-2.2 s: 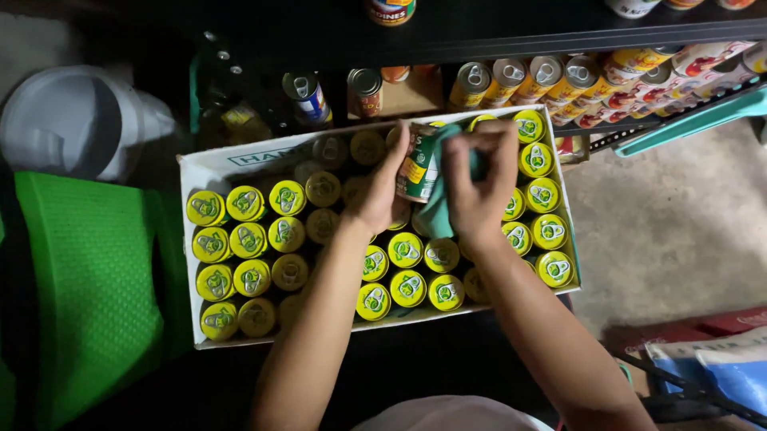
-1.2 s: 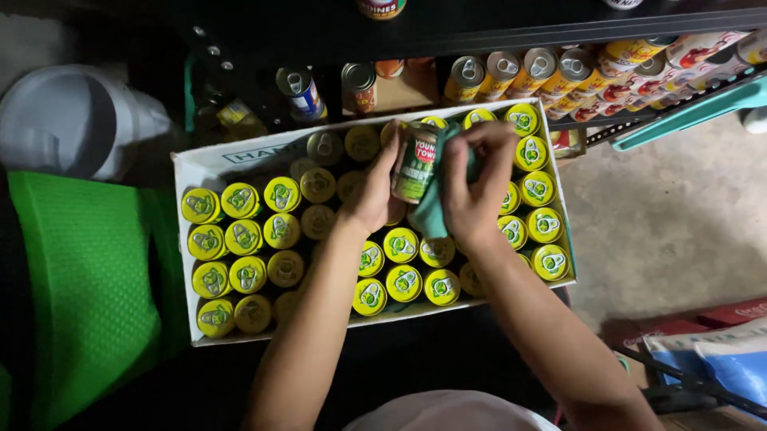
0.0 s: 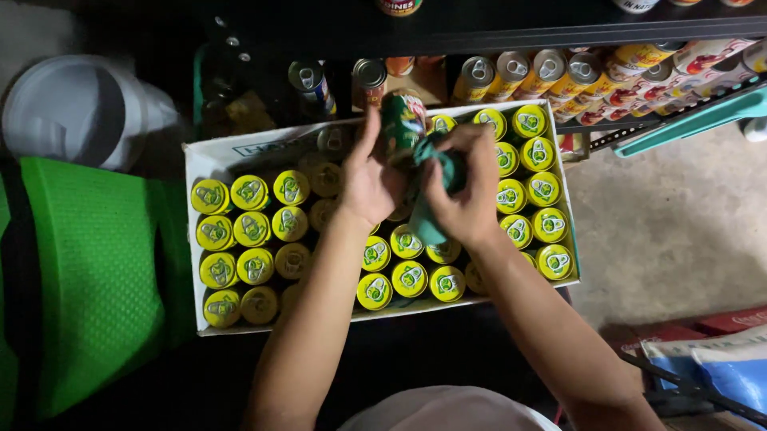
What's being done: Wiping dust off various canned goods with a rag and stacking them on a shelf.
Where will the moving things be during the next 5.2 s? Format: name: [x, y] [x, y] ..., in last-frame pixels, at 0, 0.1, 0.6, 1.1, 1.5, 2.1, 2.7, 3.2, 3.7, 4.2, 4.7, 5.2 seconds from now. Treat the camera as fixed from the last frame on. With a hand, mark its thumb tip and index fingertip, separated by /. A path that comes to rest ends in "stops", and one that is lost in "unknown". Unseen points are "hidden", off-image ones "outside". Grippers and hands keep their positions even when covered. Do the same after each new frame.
green Young's Town sardine can: [404, 125] [399, 122] [399, 124] [391, 118] [409, 132] [421, 131] [414, 130] [406, 130] [406, 127] [407, 129] [394, 106] [397, 109]
left hand: [372, 106]/[407, 107] [377, 108]/[411, 100] [396, 124]/[405, 135] [399, 124]/[392, 114] [414, 129]/[422, 101] [439, 130]/[456, 109] [411, 124]/[443, 105] [415, 120]/[431, 103] [402, 122]/[425, 96] [410, 130]/[424, 98] [422, 129]/[364, 88] [400, 117]/[378, 68]
right hand: [426, 161]/[440, 144] [439, 150]/[454, 141] [433, 145]/[444, 140] [427, 148]/[432, 140] [459, 140]/[464, 134] [450, 137]/[453, 132] [446, 126]/[453, 124] [425, 143]/[434, 137] [424, 145]/[431, 140] [422, 151]/[429, 145] [430, 156]/[436, 136] [428, 139]/[431, 140]

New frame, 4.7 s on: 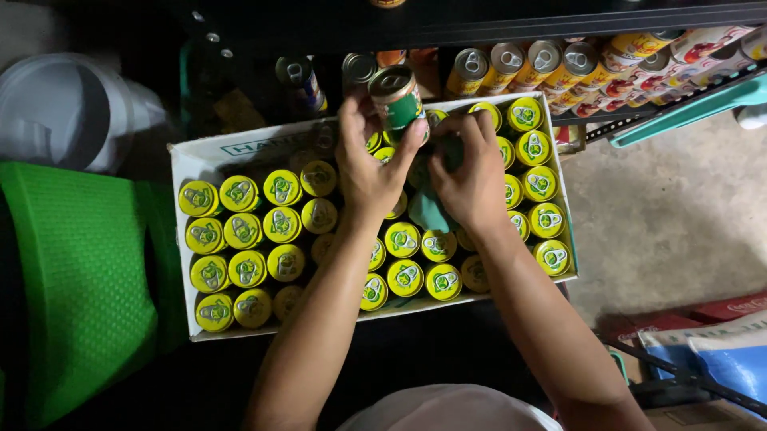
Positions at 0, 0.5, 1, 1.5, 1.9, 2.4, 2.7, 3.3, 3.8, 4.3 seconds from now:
green Young's Town sardine can: [398, 103] [401, 106] [403, 108] outside outside outside outside outside outside hidden
teal rag: [431, 192] [429, 199] [449, 198] outside outside outside outside [449, 278] [416, 202] [417, 171]
green Young's Town sardine can: [322, 136] [322, 136] [322, 136] [322, 136] [322, 136] [322, 136] [322, 136] [322, 136] [322, 136] [301, 120]
left hand: [426, 128]/[367, 87] [404, 116]/[381, 67] [394, 110]/[385, 71] [511, 81]/outside outside outside outside [316, 97]/[326, 73] [292, 113]/[274, 105] [327, 131]/[303, 125]
right hand: [434, 155]/[440, 134] [432, 137]/[434, 138] [433, 156]/[450, 131] [496, 107]/outside outside outside outside [402, 169]/[418, 125] [398, 175]/[433, 136] [406, 150]/[433, 117]

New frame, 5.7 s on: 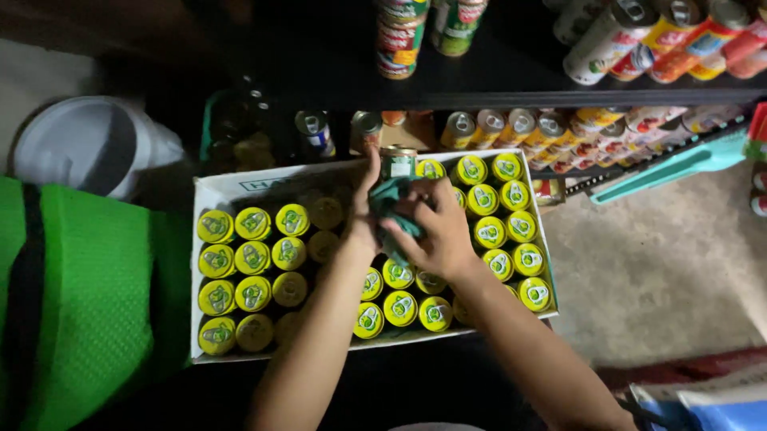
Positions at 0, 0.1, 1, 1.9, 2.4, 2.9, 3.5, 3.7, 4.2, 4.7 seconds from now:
teal rag: [395, 215] [411, 202] [401, 217] [409, 215] [414, 221] [405, 218] [416, 220] [445, 192] [424, 209] [430, 201]
green Young's Town sardine can: [398, 171] [406, 176] [401, 180] [407, 180] [407, 181] [398, 178] [406, 183] [409, 189] [399, 166] [396, 163]
left hand: [382, 153]/[402, 156] [395, 150]/[417, 168] [380, 157]/[400, 163] [396, 153]/[401, 152] [384, 157]/[401, 161] [376, 155]/[395, 161] [396, 158]/[410, 166] [388, 166]/[418, 168] [401, 159]/[408, 154] [399, 161]/[396, 157]
right hand: [382, 227]/[396, 210] [405, 198]/[426, 195] [380, 227]/[403, 214] [391, 213]/[414, 203] [398, 208]/[418, 197] [391, 213]/[406, 199] [407, 206]/[419, 194] [445, 170]/[449, 166] [409, 195]/[422, 187] [422, 183]/[430, 179]

